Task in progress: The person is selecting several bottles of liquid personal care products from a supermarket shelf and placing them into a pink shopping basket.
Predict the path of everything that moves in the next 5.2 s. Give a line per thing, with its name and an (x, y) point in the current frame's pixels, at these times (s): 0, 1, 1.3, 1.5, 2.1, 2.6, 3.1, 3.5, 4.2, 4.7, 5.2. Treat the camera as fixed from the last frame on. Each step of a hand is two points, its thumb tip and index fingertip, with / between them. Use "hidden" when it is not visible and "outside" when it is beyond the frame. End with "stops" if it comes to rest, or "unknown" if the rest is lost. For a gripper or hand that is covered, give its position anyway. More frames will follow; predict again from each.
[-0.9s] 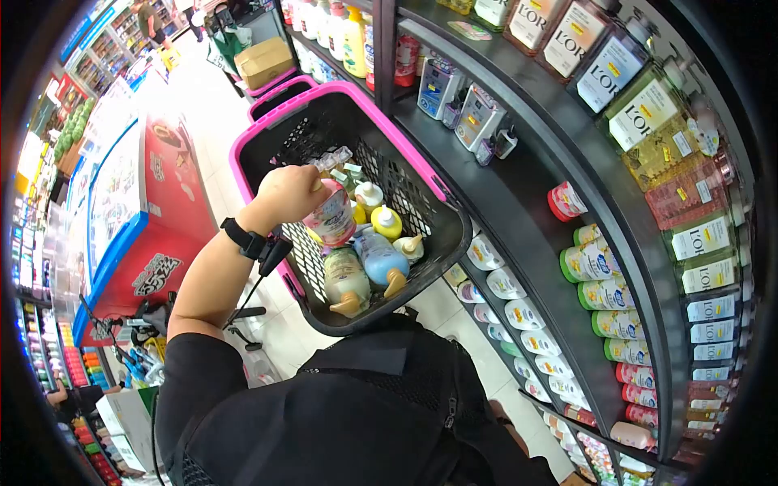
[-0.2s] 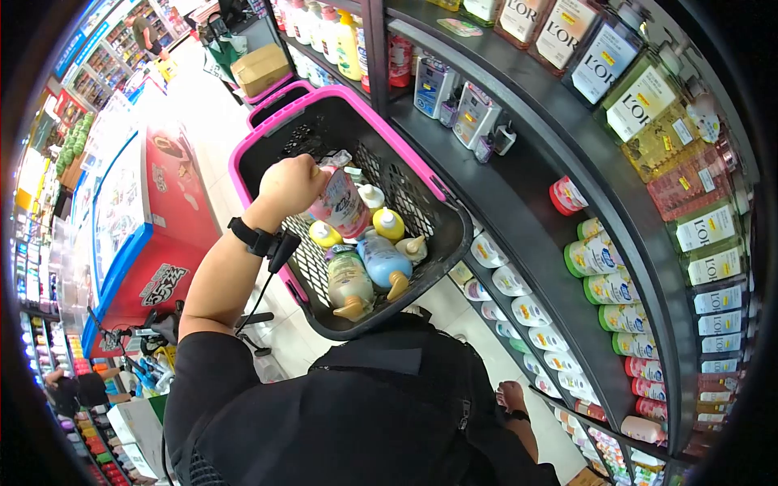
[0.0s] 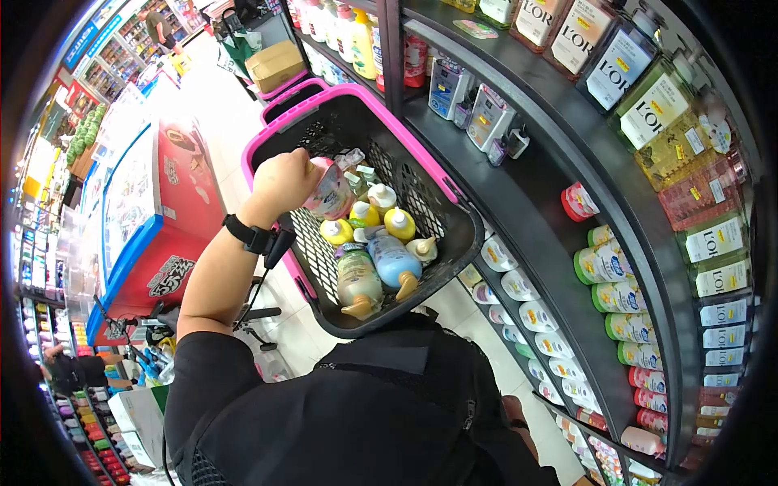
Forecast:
pink pump bottle with tan pump: (325, 191) (327, 216) hidden hidden hidden hidden hidden (309, 220) stops
pale pink bottle with pink cap: (642, 441) (642, 441) (642, 441) (642, 441) (643, 441) (641, 435) (637, 430) (619, 449) (481, 370) (344, 252) (345, 245)
left hand: (317, 169)/(301, 174) (342, 219)/(329, 201) (380, 245)/(355, 222) (451, 283)/(432, 257) (548, 392)/(551, 372) (543, 405)/(549, 382) (511, 423)/(511, 402) (394, 390)/(384, 382) (320, 369)/(317, 367) (327, 444)/(326, 442) (321, 401)/(321, 402)
right hand: (498, 396)/(499, 399) (497, 394)/(498, 396) (500, 413)/(498, 416) (549, 426)/(548, 429) (644, 439)/(646, 447) (644, 444)/(647, 443) (639, 441)/(640, 437) (624, 455)/(631, 445) (488, 404)/(502, 364) (359, 273)/(344, 248) (364, 248)/(339, 242)

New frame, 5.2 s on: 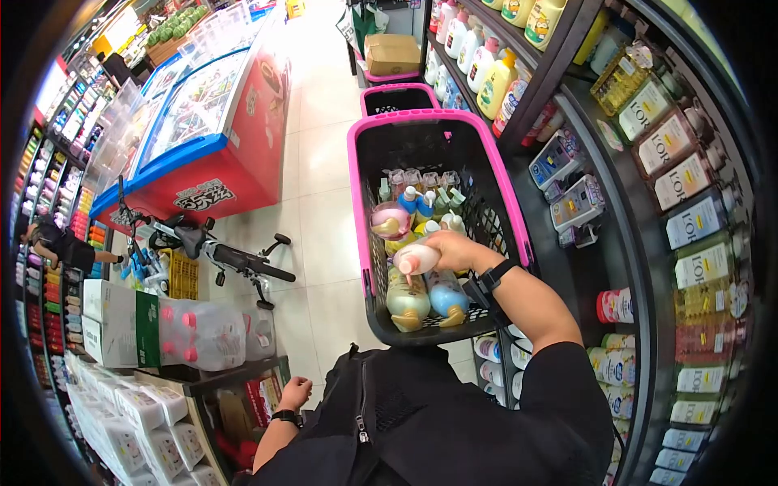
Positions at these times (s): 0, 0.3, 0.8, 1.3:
left hand: (311, 383)/(309, 384) (308, 404)/(301, 406) (298, 374)/(294, 375) (259, 316)/(257, 317)
right hand: (434, 270)/(415, 254) (436, 276)/(423, 269) (433, 287)/(419, 271) (400, 296)/(408, 273)

